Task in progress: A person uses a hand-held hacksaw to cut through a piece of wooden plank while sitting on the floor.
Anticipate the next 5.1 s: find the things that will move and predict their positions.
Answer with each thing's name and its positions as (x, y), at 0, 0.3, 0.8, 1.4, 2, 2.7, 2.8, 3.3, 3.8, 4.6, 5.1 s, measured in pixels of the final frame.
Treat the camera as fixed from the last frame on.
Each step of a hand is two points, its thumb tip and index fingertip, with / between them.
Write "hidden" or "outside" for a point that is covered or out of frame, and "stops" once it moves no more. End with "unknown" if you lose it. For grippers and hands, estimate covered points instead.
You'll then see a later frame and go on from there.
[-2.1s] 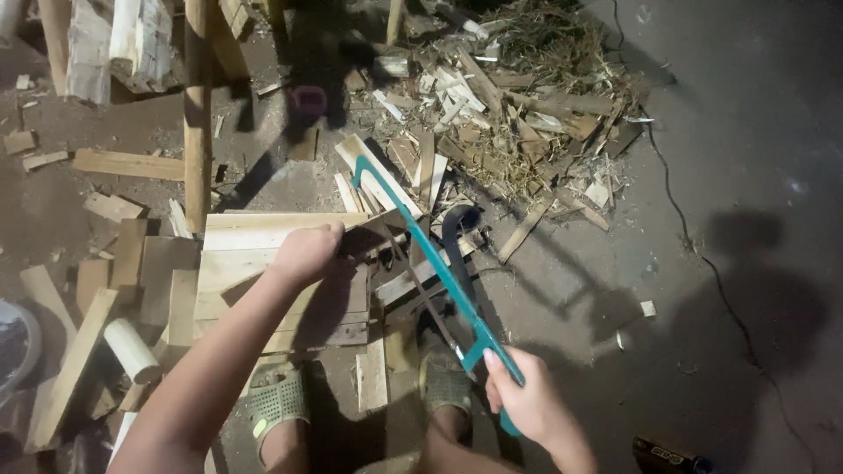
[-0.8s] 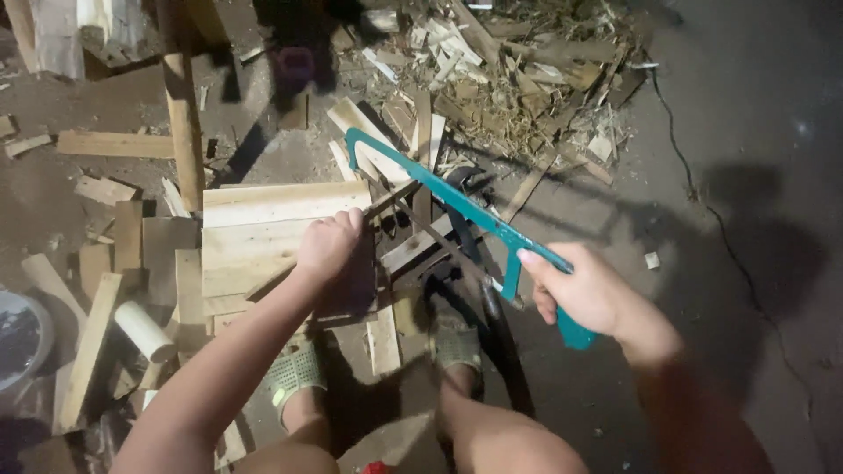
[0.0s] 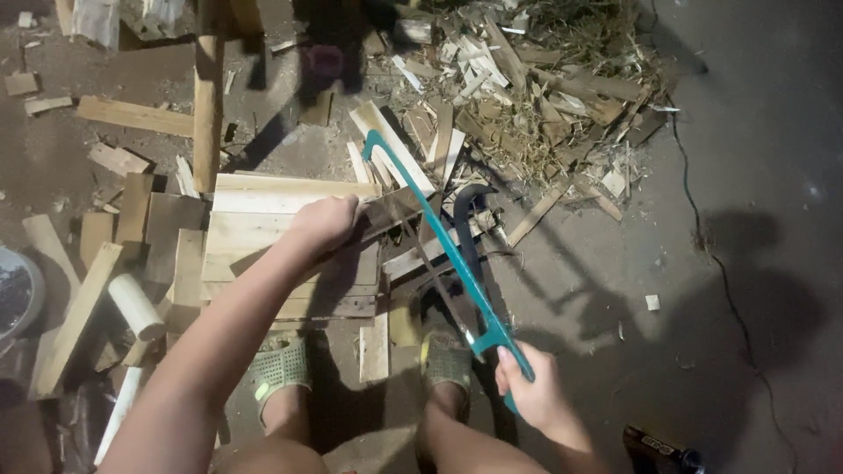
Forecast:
teal hacksaw: (448, 248) (438, 245) (442, 243) (436, 245) (455, 235) (411, 172) (405, 156) (449, 241) (413, 179) (430, 198) (438, 214)
left hand: (361, 207)/(343, 220) (353, 208)/(357, 192) (388, 234)/(387, 189) (384, 228)/(376, 188) (384, 236)/(377, 194) (380, 235)/(376, 194) (379, 235)/(375, 194) (382, 223)/(373, 187) (385, 234)/(380, 197) stops
right hand: (503, 355)/(499, 371) (492, 368)/(487, 380) (493, 366)/(486, 374) (484, 374)/(481, 374) (514, 354)/(514, 371) (452, 263)/(454, 295) (446, 252)/(449, 286) (497, 364)/(494, 384) (458, 291)/(459, 321) (463, 316)/(459, 344) (482, 317)/(481, 343)

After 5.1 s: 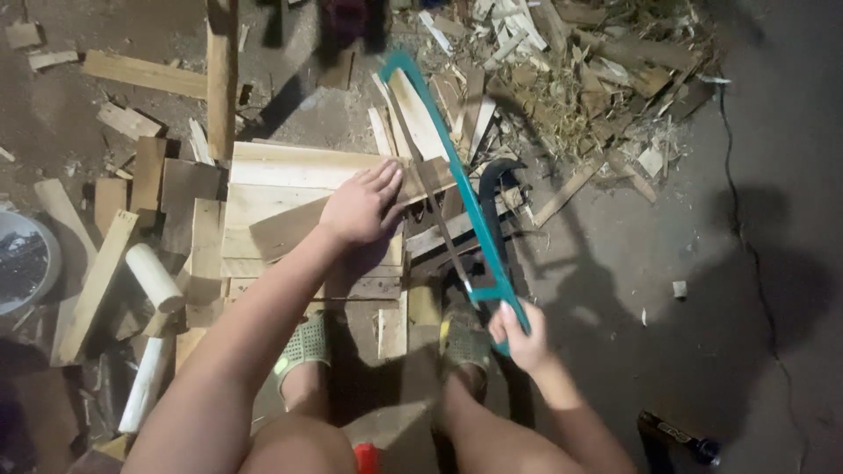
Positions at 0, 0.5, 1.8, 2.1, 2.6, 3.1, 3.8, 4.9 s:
teal hacksaw: (461, 191) (468, 224) (445, 131) (440, 128) (446, 170) (467, 191) (459, 222) (450, 157)
right hand: (504, 303)/(501, 329) (509, 344)/(502, 365) (472, 258)/(468, 287) (464, 250)/(462, 279) (481, 296)/(478, 323) (509, 289)/(510, 328) (499, 338)/(501, 360) (482, 276)/(478, 305)

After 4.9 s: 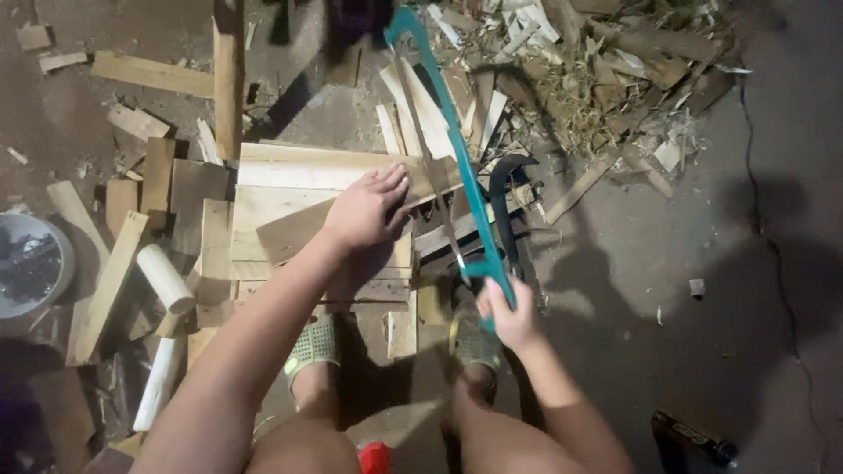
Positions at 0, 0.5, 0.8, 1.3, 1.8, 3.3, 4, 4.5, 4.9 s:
teal hacksaw: (460, 155) (467, 218) (473, 197) (457, 177) (476, 202) (471, 217) (468, 190) (455, 148) (466, 177)
right hand: (490, 277)/(486, 307) (510, 348)/(509, 354) (523, 323)/(523, 337) (496, 309)/(495, 317) (528, 315)/(531, 343) (506, 345)/(505, 359) (497, 317)/(496, 335) (479, 279)/(478, 297) (491, 312)/(490, 320)

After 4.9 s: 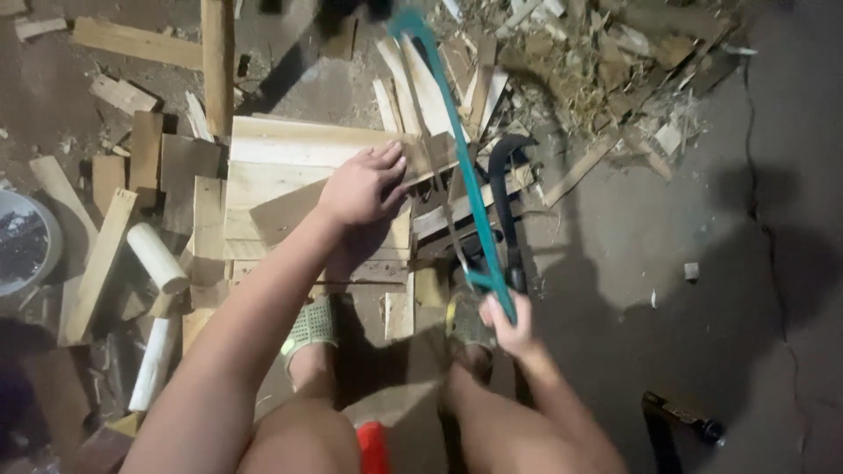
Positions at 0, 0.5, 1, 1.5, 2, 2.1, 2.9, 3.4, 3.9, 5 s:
teal hacksaw: (464, 161) (473, 208) (470, 184) (472, 200) (485, 237) (486, 238) (499, 225) (508, 208) (489, 188) (455, 101)
thin brown wooden plank: (356, 187) (355, 189) (352, 179) (353, 184) (366, 206) (367, 207) (373, 196) (375, 195) (370, 193) (366, 194)
left hand: (406, 190)/(408, 160) (403, 187)/(405, 158) (398, 180)/(399, 150) (397, 178)/(397, 150) (397, 214)/(417, 187) (390, 215)/(419, 178) (407, 208)/(407, 168) stops
right hand: (489, 298)/(488, 306) (506, 334)/(505, 355) (498, 320)/(498, 327) (519, 335)/(518, 343) (532, 372)/(529, 372) (534, 375)/(533, 382) (544, 362)/(542, 374) (566, 328)/(566, 347) (540, 326)/(536, 334) (468, 233)/(481, 227)

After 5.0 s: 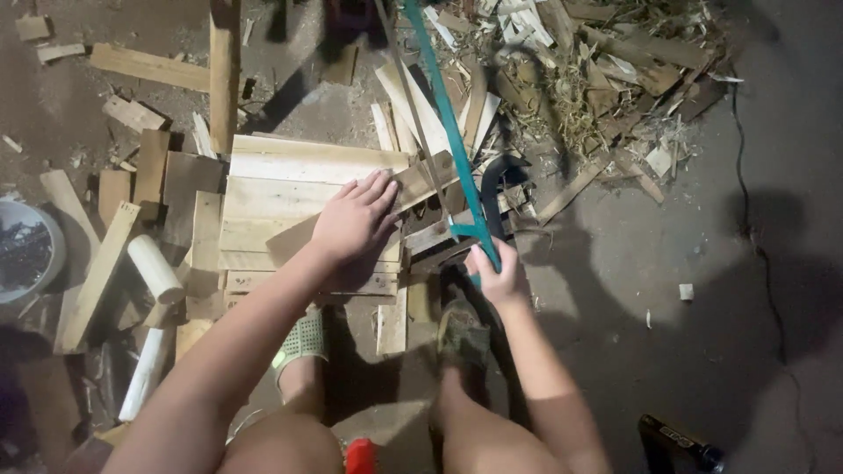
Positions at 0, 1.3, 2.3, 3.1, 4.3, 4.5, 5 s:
teal hacksaw: (450, 125) (493, 151) (458, 144) (458, 142) (451, 130) (468, 174) (496, 213)
left hand: (398, 219)/(397, 183) (410, 229)/(414, 193) (403, 212)/(404, 178) stops
right hand: (462, 251)/(475, 246) (476, 288)/(475, 298) (484, 281)/(487, 289) (480, 279)/(481, 290) (479, 254)/(478, 264) (496, 305)/(496, 305) (546, 339)/(545, 351)

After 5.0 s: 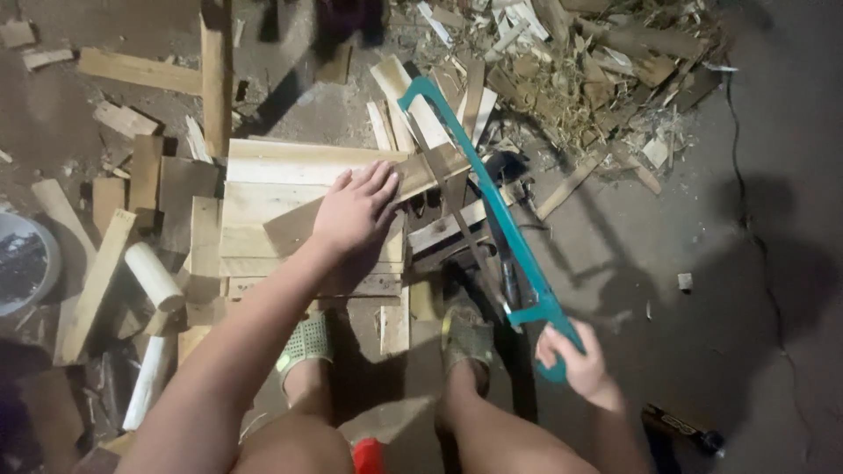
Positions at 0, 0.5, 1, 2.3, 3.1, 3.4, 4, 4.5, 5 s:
teal hacksaw: (495, 208) (445, 137) (493, 214) (551, 181) (486, 199) (480, 201) (490, 198) (495, 173) (468, 180)
thin brown wooden plank: (366, 199) (360, 197) (365, 196) (372, 206) (374, 222) (370, 221) (374, 211) (376, 222) (361, 235)
left hand: (396, 205)/(396, 172) (397, 205)/(397, 173) (398, 201)/(394, 168) (360, 192)/(357, 205) (378, 214)/(357, 220) (379, 218)/(355, 221) (374, 220)/(352, 216) (369, 230)/(375, 207) (377, 234)/(386, 202)
right hand: (548, 332)/(547, 344) (488, 258)/(491, 277) (535, 338)/(534, 350) (553, 367)/(549, 374) (517, 360)/(516, 366) (521, 358)/(517, 362) (522, 357)/(520, 362) (520, 350)/(519, 354) (508, 344)/(506, 351)

